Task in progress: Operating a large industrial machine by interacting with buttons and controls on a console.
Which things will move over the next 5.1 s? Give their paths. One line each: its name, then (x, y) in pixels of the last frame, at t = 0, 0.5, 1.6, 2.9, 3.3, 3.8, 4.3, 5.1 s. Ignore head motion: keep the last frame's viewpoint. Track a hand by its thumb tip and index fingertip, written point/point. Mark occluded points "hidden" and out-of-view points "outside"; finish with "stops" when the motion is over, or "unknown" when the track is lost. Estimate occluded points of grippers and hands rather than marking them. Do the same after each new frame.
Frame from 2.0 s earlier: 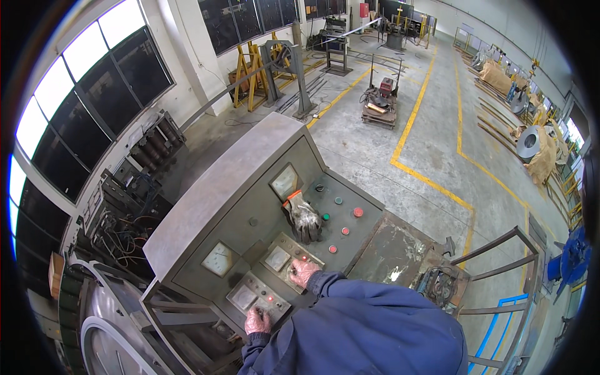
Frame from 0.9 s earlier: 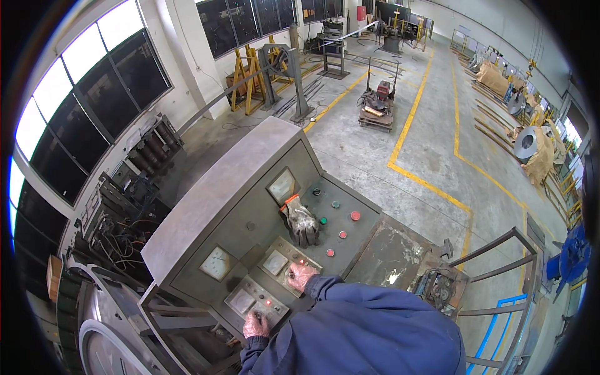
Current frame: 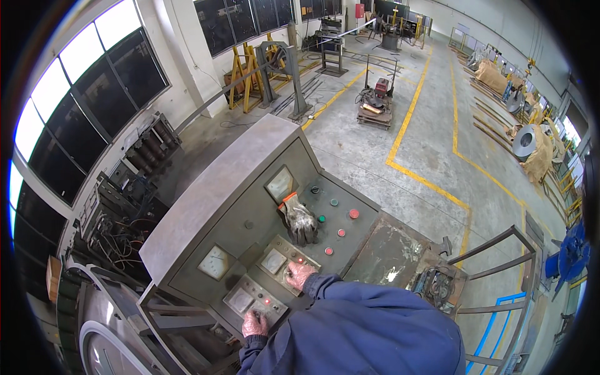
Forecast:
right hand: (287, 277)/(291, 270) (287, 276)/(291, 270) (290, 281)/(289, 274) (291, 281)/(289, 280) (291, 280)/(286, 276) (293, 276)/(290, 272) (301, 273)/(294, 267) (300, 270)/(293, 266)

